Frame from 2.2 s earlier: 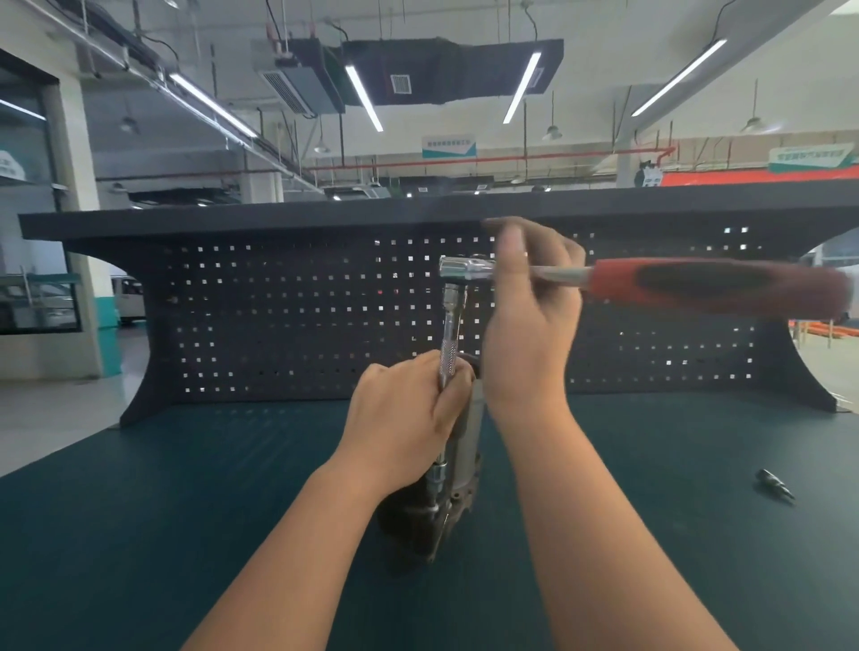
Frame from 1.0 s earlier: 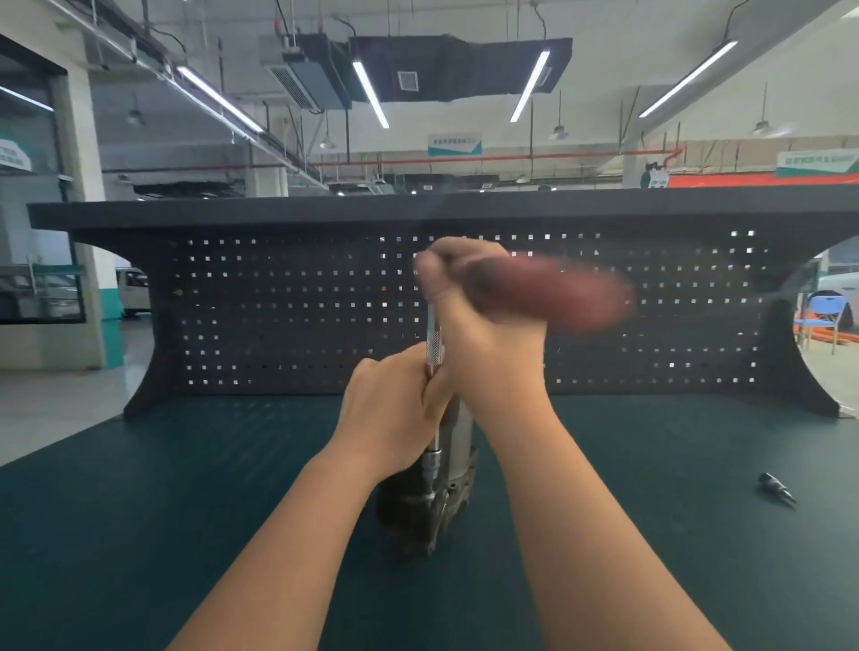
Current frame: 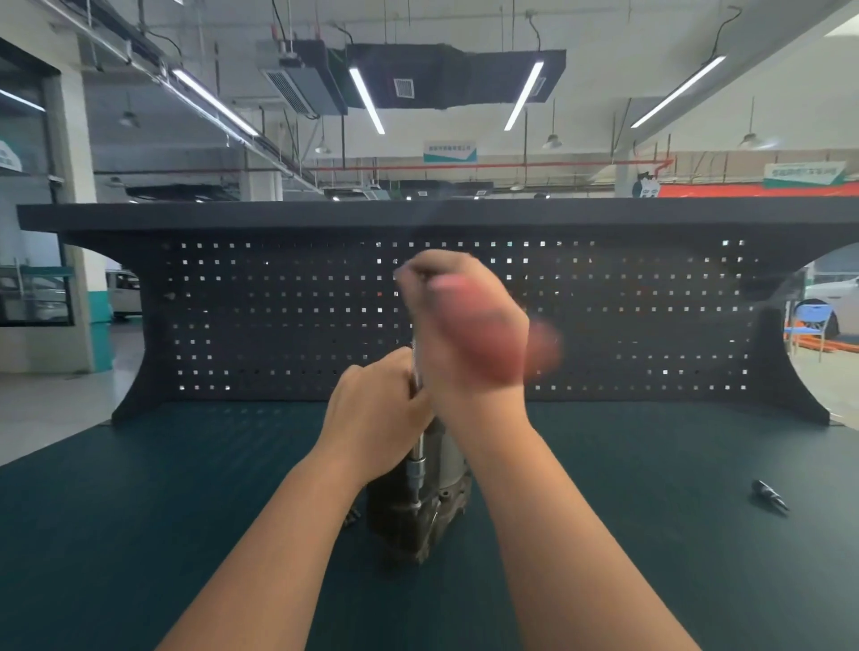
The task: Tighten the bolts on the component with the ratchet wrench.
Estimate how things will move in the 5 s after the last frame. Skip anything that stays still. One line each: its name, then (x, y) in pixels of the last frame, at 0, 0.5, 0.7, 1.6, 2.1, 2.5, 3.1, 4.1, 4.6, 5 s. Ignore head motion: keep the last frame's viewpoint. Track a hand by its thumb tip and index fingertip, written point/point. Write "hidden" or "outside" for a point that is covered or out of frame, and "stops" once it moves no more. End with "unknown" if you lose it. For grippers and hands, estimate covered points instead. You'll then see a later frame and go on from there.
red-handled ratchet wrench with socket extension: (456, 306) (598, 289) (360, 300) (557, 280) (456, 299) (455, 302) (394, 296) (563, 294) (555, 274) (331, 312)
dark metal starter motor: (421, 477) (433, 474) (419, 482) (432, 460) (424, 478) (423, 482) (418, 483) (419, 472) (421, 463) (422, 464)
left hand: (424, 373)/(437, 413) (480, 367)/(467, 404) (413, 383)/(423, 388) (441, 354)/(441, 387) (422, 373)/(422, 417) (452, 372)/(443, 410) (433, 381)/(442, 406) (458, 366)/(456, 393) (434, 362)/(464, 382) unknown
right hand: (411, 274)/(392, 271) (522, 258)/(505, 247) (396, 277)/(385, 256) (487, 263)/(481, 262) (429, 286)/(411, 268) (432, 280)/(414, 268) (402, 290)/(383, 268) (496, 268)/(495, 255) (481, 260)/(480, 243) (348, 294)/(343, 284)

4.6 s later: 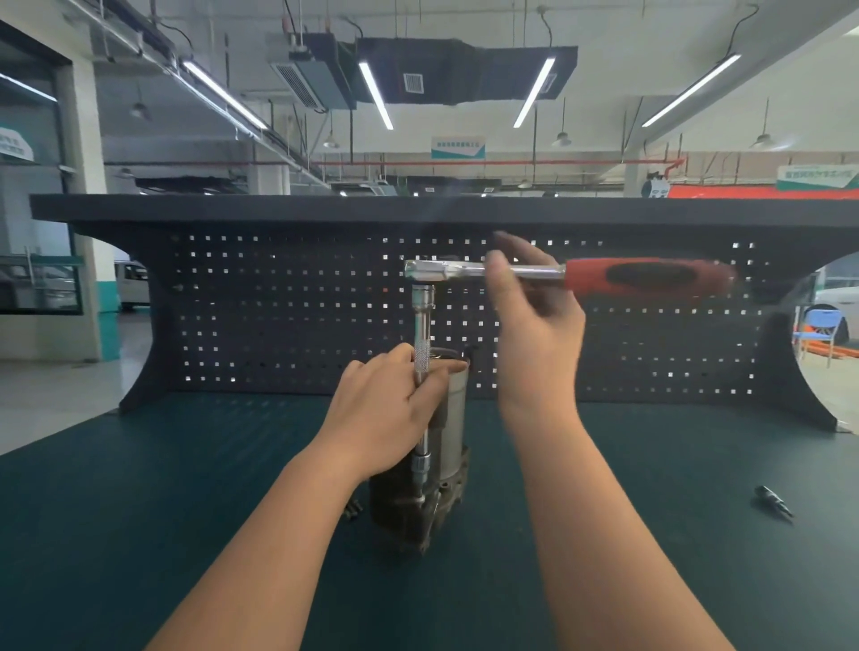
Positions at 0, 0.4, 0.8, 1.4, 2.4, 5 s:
red-handled ratchet wrench with socket extension: (564, 274) (339, 307) (581, 296) (612, 307) (493, 284) (464, 313)
right hand: (489, 258)/(488, 241) (357, 289)/(351, 279) (525, 252)/(501, 225) (539, 264)/(530, 210) (436, 277)/(424, 262) (397, 285)/(387, 274)

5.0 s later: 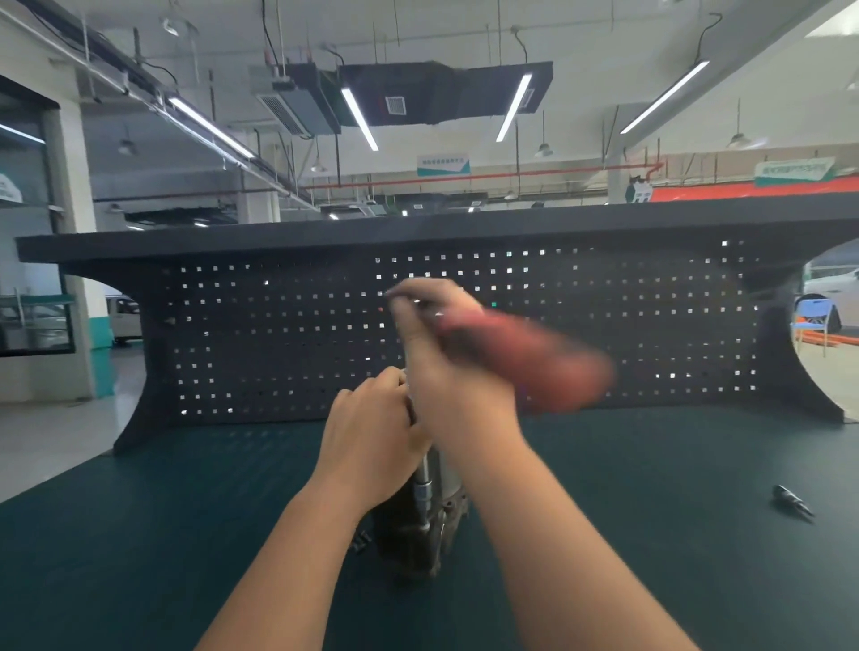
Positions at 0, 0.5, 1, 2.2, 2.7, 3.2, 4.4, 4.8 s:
red-handled ratchet wrench with socket extension: (463, 333) (561, 311) (524, 303) (411, 346) (293, 368) (566, 342) (293, 413) (523, 301)
left hand: (431, 389)/(445, 408) (461, 388)/(457, 417) (432, 388)/(435, 423) (423, 401)/(424, 426) unknown
right hand: (392, 309)/(382, 298) (494, 288)/(488, 273) (435, 286)/(421, 259) (396, 328)/(377, 310) (349, 341)/(332, 321) (461, 281)/(428, 277) (285, 320)/(350, 332) (470, 282)/(477, 308)

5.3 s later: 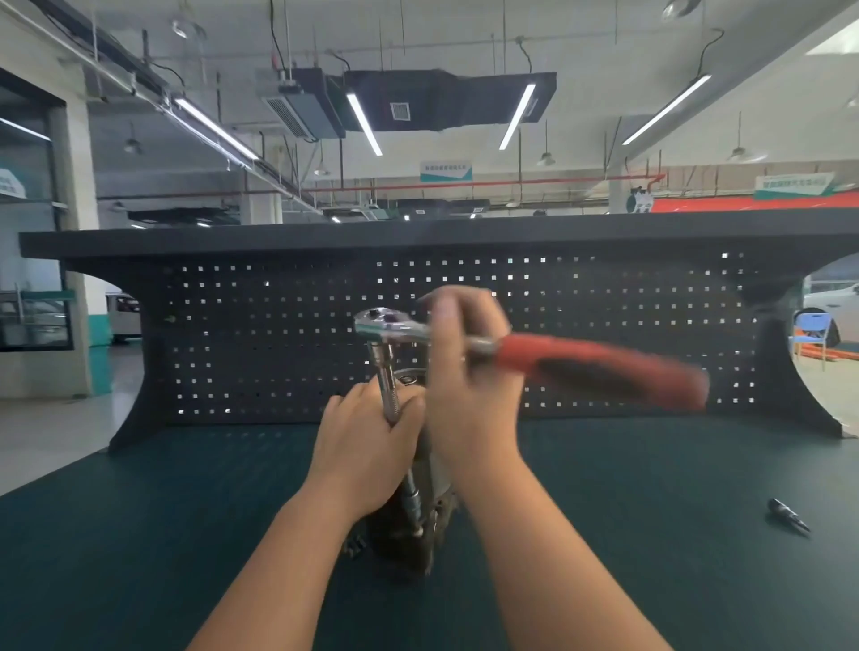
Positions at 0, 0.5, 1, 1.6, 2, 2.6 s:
red-handled ratchet wrench with socket extension: (551, 346) (579, 387) (579, 365) (601, 375) (643, 378) (796, 395)
dark metal starter motor: (413, 490) (423, 496) (406, 470) (404, 472) (430, 482) (464, 534)
left hand: (420, 396)/(427, 414) (470, 435)/(448, 428) (401, 388)/(386, 351) (368, 398)/(410, 395) (394, 399)/(441, 402) (399, 436)/(446, 416)

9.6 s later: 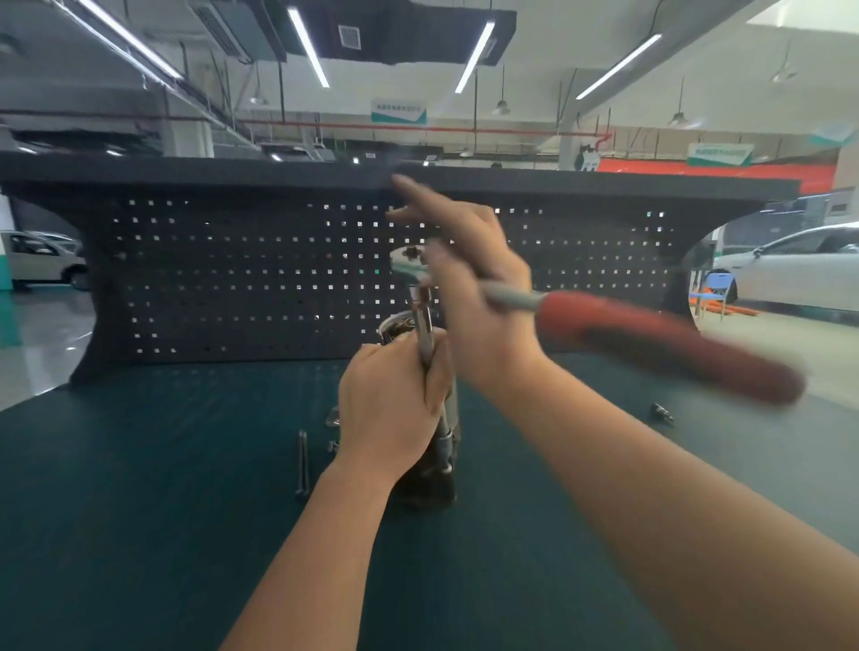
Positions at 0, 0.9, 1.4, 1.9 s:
red-handled ratchet wrench with socket extension: (550, 311) (562, 259) (565, 252) (529, 345)
left hand: (442, 350)/(430, 382) (436, 338)/(437, 367) (449, 332)/(442, 376) (421, 367)/(431, 380)
right hand: (431, 244)/(408, 174) (505, 158)/(402, 195) (506, 214)/(472, 193) (433, 262)/(386, 233)

